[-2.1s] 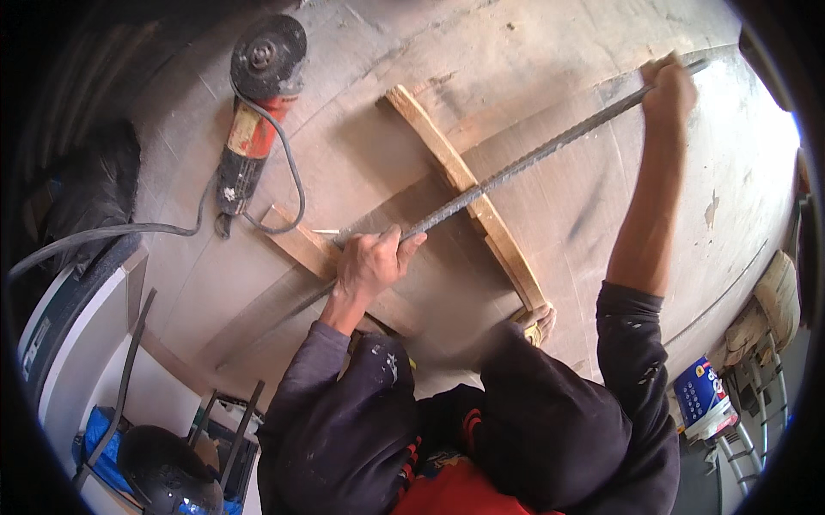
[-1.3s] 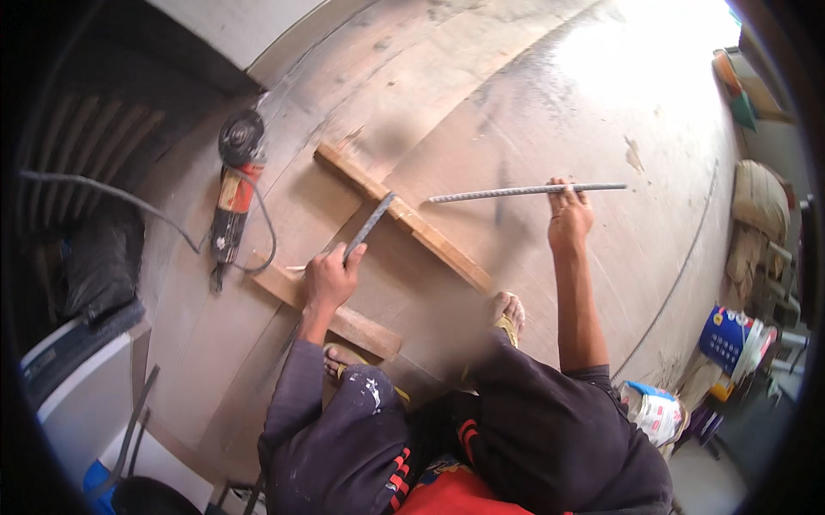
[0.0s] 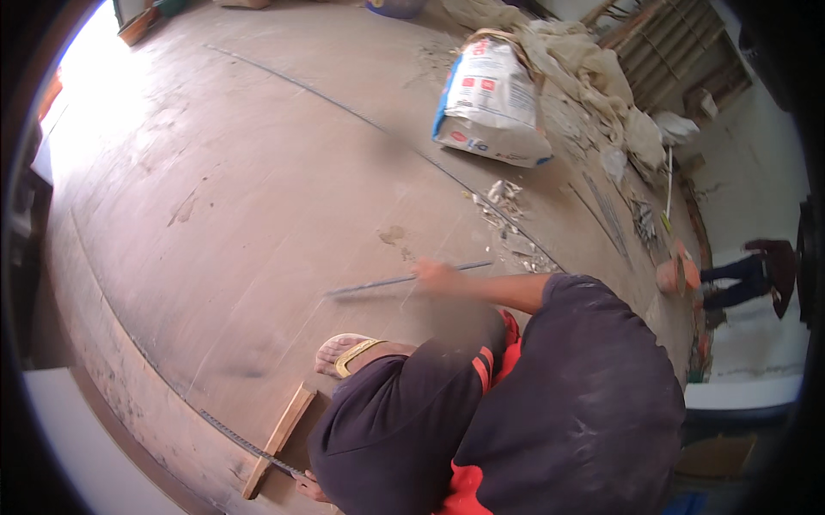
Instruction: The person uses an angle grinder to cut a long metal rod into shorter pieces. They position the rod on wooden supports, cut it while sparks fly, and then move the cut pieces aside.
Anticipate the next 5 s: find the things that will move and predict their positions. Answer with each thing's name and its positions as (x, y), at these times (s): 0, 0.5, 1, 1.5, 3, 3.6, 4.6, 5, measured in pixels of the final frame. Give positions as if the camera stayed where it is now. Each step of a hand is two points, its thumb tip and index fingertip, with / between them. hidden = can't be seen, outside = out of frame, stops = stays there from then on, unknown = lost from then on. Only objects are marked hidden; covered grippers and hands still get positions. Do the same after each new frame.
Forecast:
long ribbed steel rod: (294, 474) (284, 458) (354, 484) (345, 464) (304, 468) (304, 467) (301, 463) (307, 467)
left hand: (309, 475)/(303, 478) (299, 470)/(292, 474) (355, 505)/(353, 509) (423, 490)/(430, 490) (390, 500)/(406, 499) (377, 496)/(387, 494) (392, 492)/(394, 496) (389, 493)/(397, 493)
right hand: (421, 281)/(415, 276) (539, 250)/(538, 244) (349, 315)/(336, 311) (285, 432)/(280, 450) (299, 416)/(271, 415) (303, 418)/(275, 419) (312, 419)/(282, 407) (310, 413)/(281, 409)

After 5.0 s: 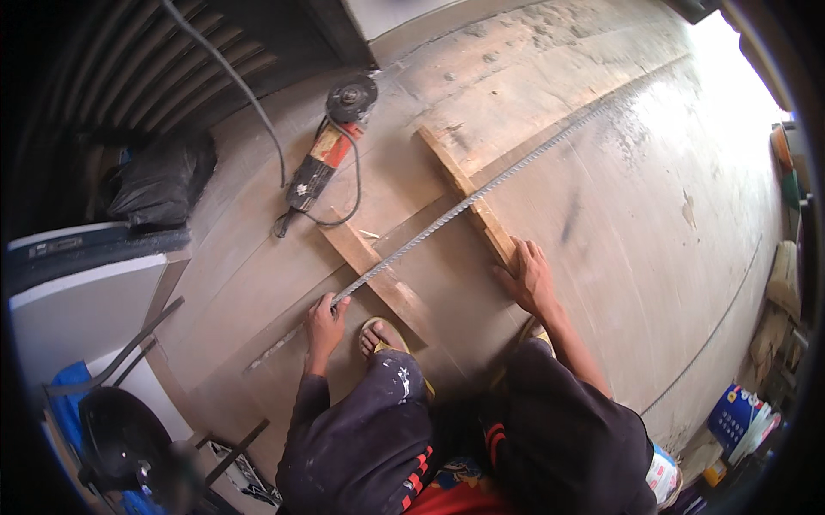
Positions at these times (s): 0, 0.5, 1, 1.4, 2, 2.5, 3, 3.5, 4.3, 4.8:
long ribbed steel rod: (431, 229) (426, 231) (433, 224) (434, 227) (414, 241) stops
red angle grinder: (331, 145) (331, 145) (331, 145) (331, 145) (331, 145) (333, 144) (325, 143) (419, 206) (649, 206) (604, 221)
left hand: (346, 298)/(337, 302) (355, 290)/(345, 295) (355, 290)/(344, 302) (356, 292)/(347, 298) (275, 201)/(273, 194) (333, 175)/(326, 160) (334, 171)/(325, 165) (412, 282)/(422, 200) (410, 192)/(425, 167) (472, 227)/(485, 190)
right hand: (499, 270)/(513, 237) (499, 274)/(506, 242) (498, 273)/(505, 243) (497, 273)/(508, 241) (528, 265)/(534, 249) (523, 281)/(528, 266) (539, 273)/(547, 244) (450, 225)/(440, 173) (659, 235)/(648, 201) (629, 250)/(587, 205)

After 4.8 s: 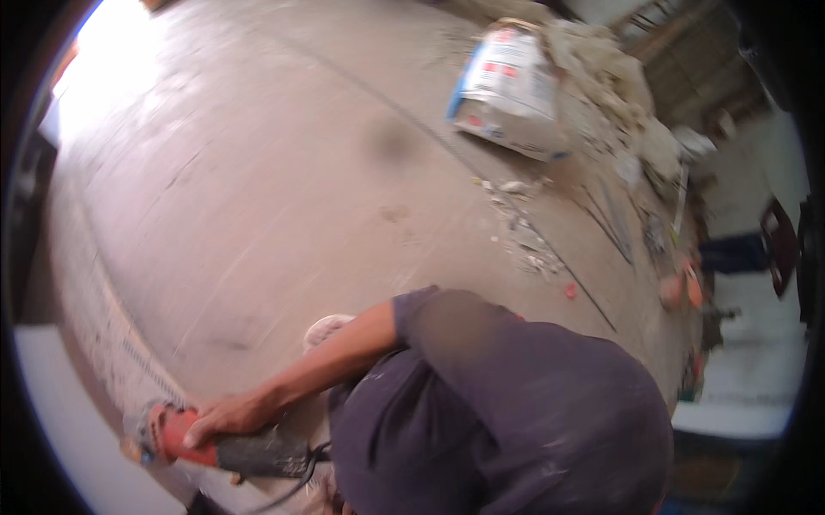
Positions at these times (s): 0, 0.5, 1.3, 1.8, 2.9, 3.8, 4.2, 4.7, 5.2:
long ribbed steel rod: (161, 380) (161, 380) (161, 380) (161, 380) (161, 380) (281, 473) stops
red angle grinder: (191, 435) (253, 481) (247, 444) (245, 439) (221, 456) (268, 446) stops
left hand: (258, 457)/(233, 444) (327, 453)/(293, 436) (336, 429)/(312, 417) (339, 422)/(322, 413) (344, 448)/(338, 434) (297, 473)/(290, 468) (301, 469)/(303, 466) stops
right hand: (191, 446)/(191, 436) (268, 495)/(237, 465) (218, 416)/(240, 443) (218, 415)/(236, 443) (272, 464)/(254, 446) (293, 421)/(255, 423) (298, 417)/(262, 420) stops

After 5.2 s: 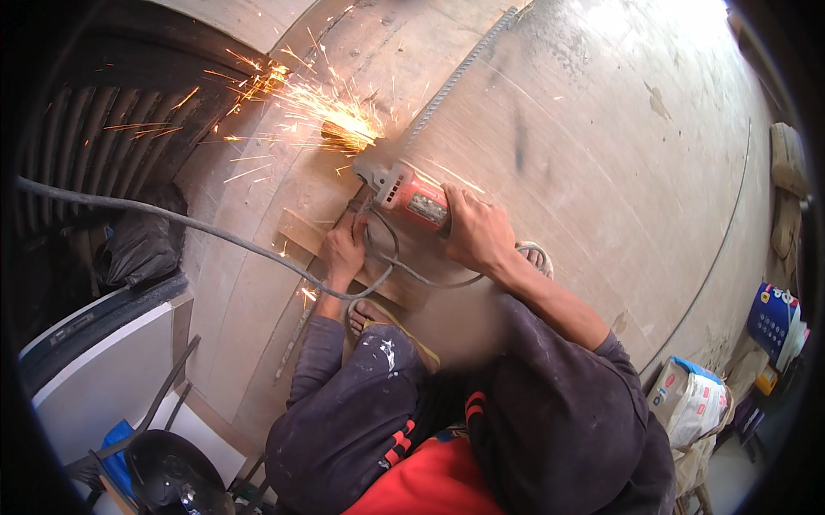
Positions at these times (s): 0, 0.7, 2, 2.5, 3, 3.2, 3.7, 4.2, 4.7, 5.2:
long ribbed steel rod: (366, 206) (368, 205) (367, 209) (379, 178) (363, 212) (370, 208) (367, 209) (366, 211) (367, 210) (362, 191)
red angle grinder: (420, 201) (423, 199) (422, 201) (377, 217) (409, 203) (419, 201) (417, 205) (419, 206) (419, 202) (408, 186)
left hand: (362, 218)/(357, 222) (364, 217)/(359, 222) (367, 216)/(357, 207) (402, 236)/(376, 195) (357, 226)/(345, 213) (359, 229)/(352, 227) (357, 228)/(351, 234) (358, 226)/(351, 231) (360, 224)/(352, 235) (353, 212)/(345, 219)
right hand: (453, 231)/(450, 191) (452, 232)/(451, 191) (450, 233)/(451, 194) (417, 256)/(410, 196) (439, 244)/(434, 189) (446, 245)/(443, 196) (445, 247)/(445, 201) (447, 246)/(445, 201) (446, 244)/(443, 200) (434, 226)/(431, 179)

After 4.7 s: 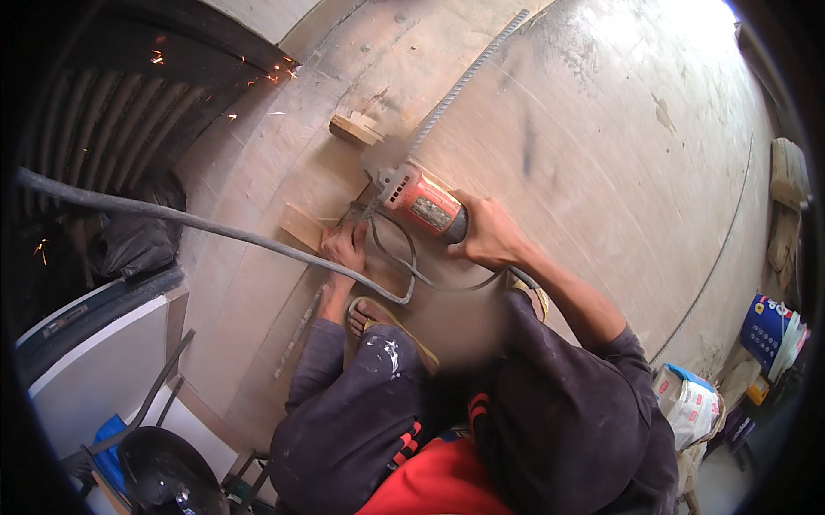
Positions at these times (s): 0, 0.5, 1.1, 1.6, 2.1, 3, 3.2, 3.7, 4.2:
long ribbed steel rod: (371, 209) (366, 189) (367, 188) (365, 191) (366, 191) (367, 195) stops
red angle grinder: (427, 203) (416, 187) (415, 186) stops
left hand: (363, 223)/(354, 234) (357, 211)/(348, 217) stops
right hand: (453, 246)/(451, 202) (441, 228)/(439, 180) (440, 227)/(439, 186) (440, 227)/(441, 190) (440, 226)/(446, 195) (436, 228)/(444, 198) stops

